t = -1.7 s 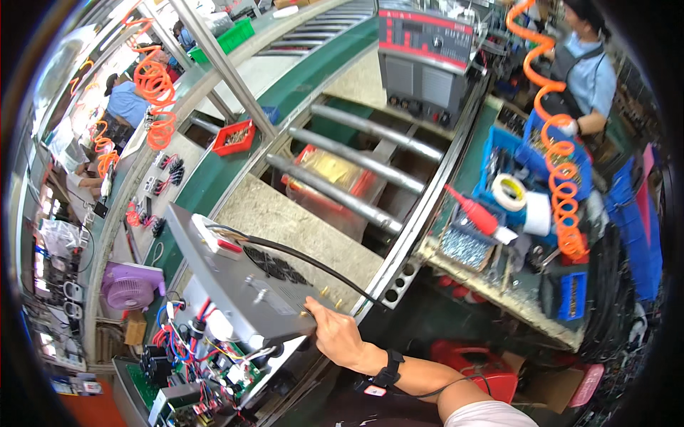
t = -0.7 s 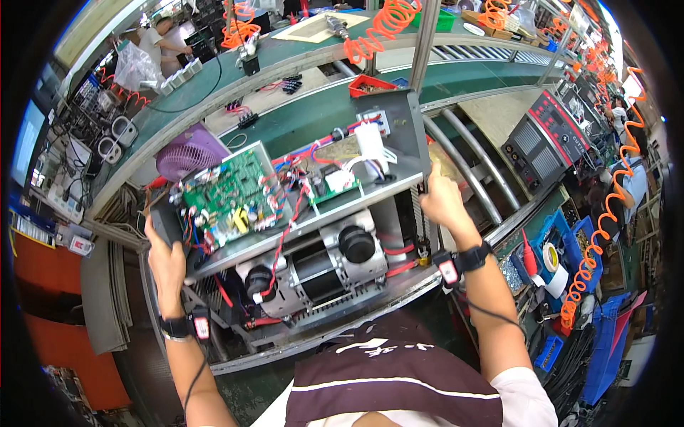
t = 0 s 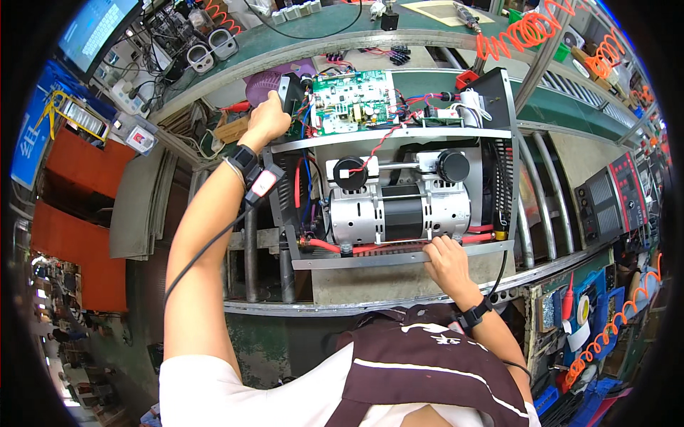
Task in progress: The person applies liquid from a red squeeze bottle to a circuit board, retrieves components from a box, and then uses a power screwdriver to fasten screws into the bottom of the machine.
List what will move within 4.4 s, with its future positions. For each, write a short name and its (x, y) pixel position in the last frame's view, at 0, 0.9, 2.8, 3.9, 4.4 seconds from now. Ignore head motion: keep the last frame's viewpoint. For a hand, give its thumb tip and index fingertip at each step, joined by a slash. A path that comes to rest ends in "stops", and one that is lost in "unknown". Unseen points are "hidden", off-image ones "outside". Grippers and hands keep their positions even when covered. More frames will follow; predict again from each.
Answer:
open metal machine chassis: (393, 181) (385, 201) hidden hidden hidden
left hand: (280, 115)/(271, 102) (294, 149)/(293, 119) outside outside outside
right hand: (429, 261)/(428, 252) (444, 273)/(458, 254) outside outside outside

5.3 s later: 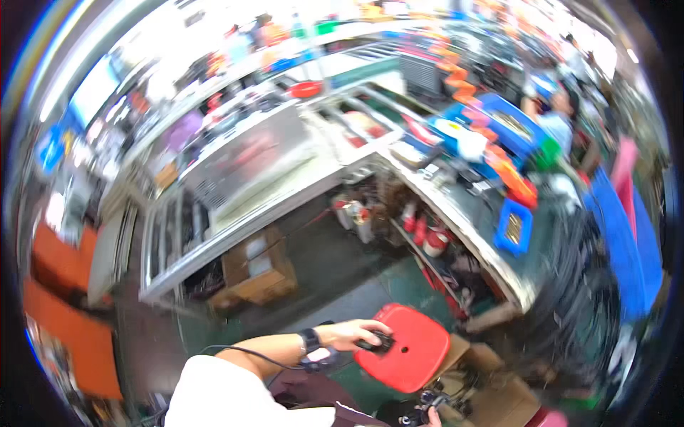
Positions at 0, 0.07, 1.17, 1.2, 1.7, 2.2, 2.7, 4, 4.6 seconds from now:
black swivel caster: (379, 342) (332, 323) (253, 216) (248, 218) (248, 220) (237, 206) stops
black swivel caster: (369, 345) (322, 329) (260, 198) (256, 198) (256, 204) (243, 189) stops
pair of black caster wheels: (421, 409) (406, 395) (321, 169) (317, 170) (307, 171) (289, 165) stops
pneumatic screwdriver: hidden hidden hidden hidden hidden hidden (555, 184) (564, 194) (550, 167)
handful of brass screws: hidden hidden hidden hidden hidden hidden hidden (505, 124) (485, 108)
left hand: (378, 342)/(389, 333) (335, 330)/(344, 319) (267, 203)/(248, 205) (266, 203)/(247, 204) (266, 213)/(247, 205) (254, 213)/(256, 204) (411, 135)/(416, 135) (507, 128)/(505, 129) (492, 101)/(494, 106)
right hand: (427, 409)/(417, 407) (423, 392)/(414, 392) (317, 175)/(321, 173) (317, 177)/(324, 172) (318, 182)/(332, 159) (321, 195)/(329, 192) (495, 261)/(510, 264) (546, 219)/(573, 215) (564, 199)/(554, 198)

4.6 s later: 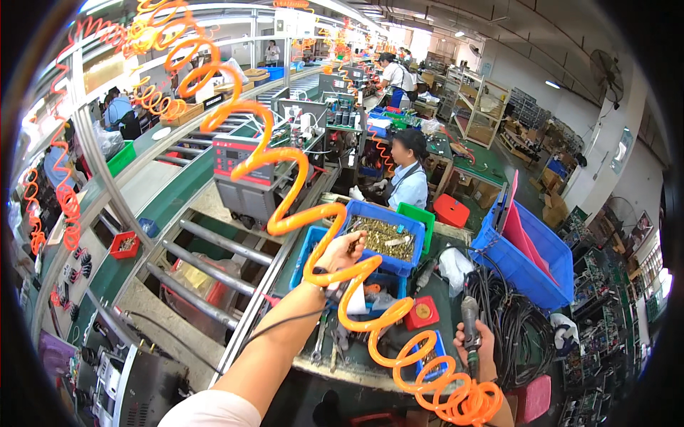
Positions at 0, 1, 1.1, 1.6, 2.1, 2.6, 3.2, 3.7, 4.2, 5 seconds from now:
pneumatic screwdriver: (470, 326) outside outside outside outside outside outside outside stops
handful of brass screws: (354, 242) outside outside outside outside outside hidden hidden hidden hidden
left hand: (360, 229)/(364, 234) outside outside outside outside outside outside outside outside outside
right hand: (479, 320)/(467, 322) outside outside outside outside outside outside outside outside outside

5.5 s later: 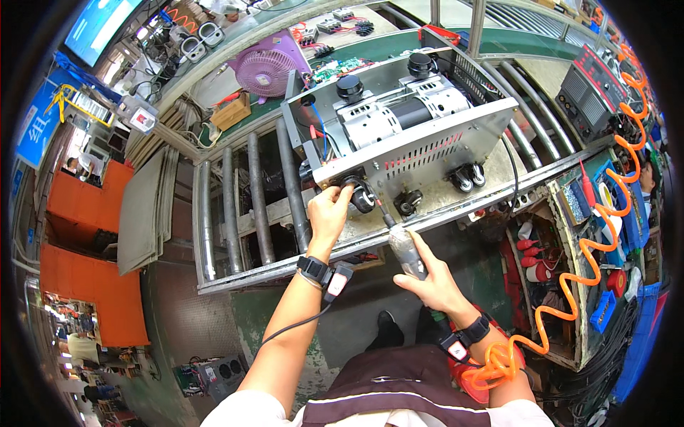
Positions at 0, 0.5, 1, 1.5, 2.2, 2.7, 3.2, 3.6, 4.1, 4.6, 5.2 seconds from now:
pneumatic screwdriver: (407, 254) (408, 291) (402, 297) (398, 295) (392, 291) (385, 282) (377, 265) (367, 266) (372, 263) (409, 299) (435, 306)
handful of brass screws: hidden (338, 236) (333, 230) (331, 231) (331, 224) (328, 222) (332, 221) (325, 230) (333, 236) (354, 238) (380, 248)
left hand: (351, 186)/(342, 193) (338, 217)/(349, 220) (331, 204)/(341, 210) (340, 213)/(343, 220) (344, 216)/(345, 220) (338, 199)/(349, 205) (335, 198)/(345, 202) (329, 212)/(337, 210) (336, 220)/(343, 216) (357, 212)/(366, 220) (394, 231)/(395, 242)
right hand: (400, 279)/(413, 231) (404, 320)/(410, 267) (400, 327)/(402, 274) (394, 326)/(400, 272) (390, 317)/(396, 267) (381, 307)/(383, 264) (369, 287)/(380, 244) (354, 285)/(374, 243) (362, 283)/(377, 240) (402, 320)/(411, 275) (429, 322)/(432, 286)

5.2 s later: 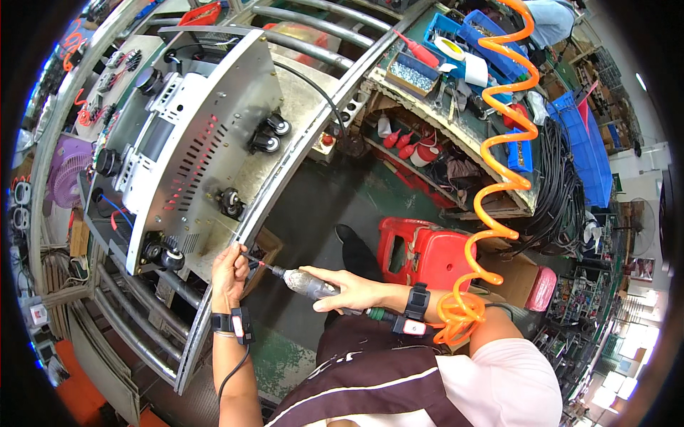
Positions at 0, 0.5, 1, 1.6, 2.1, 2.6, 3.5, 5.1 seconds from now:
black swivel caster: (229, 202) (229, 202) (235, 203) (227, 247) (227, 245) (219, 242) stops
pneumatic screwdriver: (313, 286) (334, 268) (341, 243) (305, 240) (274, 251) (270, 253) stops
handful of brass screws: (235, 267) (255, 251) hidden hidden hidden hidden hidden hidden
left hand: (235, 243)/(243, 251) (252, 236)/(256, 227) (235, 208)/(257, 202) (225, 245)/(232, 255) (224, 247)/(234, 252) (221, 241)/(222, 250) (201, 252)/(197, 257) (199, 246)/(197, 256)
right hand: (316, 308)/(300, 267) (338, 291)/(328, 251) (347, 263)/(336, 226) (313, 263)/(297, 220) (279, 269)/(264, 235) (275, 274)/(264, 237) stops

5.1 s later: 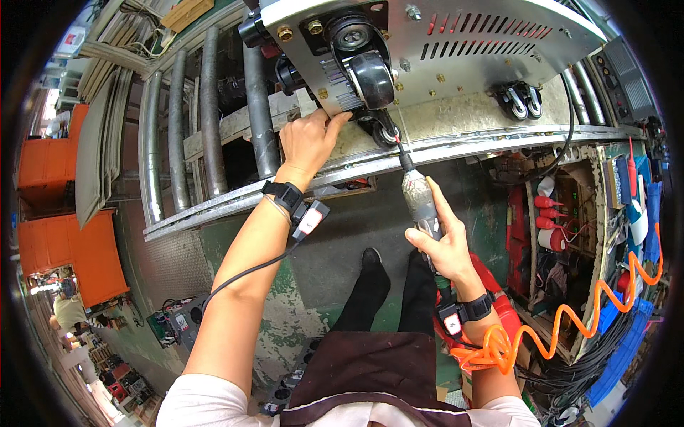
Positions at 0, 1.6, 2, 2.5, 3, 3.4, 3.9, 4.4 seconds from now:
pneumatic screwdriver: (421, 205) (406, 260) (406, 256) (402, 256) (395, 214) (387, 214) (407, 260) (515, 268)
handful of brass screws: hidden (334, 180) (338, 179) (335, 182) (330, 205) (332, 209) (334, 214) (454, 188)
left hand: (347, 116)/(329, 124) (334, 149)/(352, 163) (340, 149)/(350, 167) (349, 158)/(355, 174) (331, 187)/(342, 181) (333, 215)/(346, 228) (334, 187)/(349, 193) (465, 163)/(471, 178)
right hand: (410, 233)/(431, 180) (399, 293)/(411, 229) (400, 290)/(408, 227) (392, 285)/(406, 225) (385, 238)/(402, 191) (376, 236)/(399, 189) (398, 294)/(415, 236) (512, 300)/(516, 244)

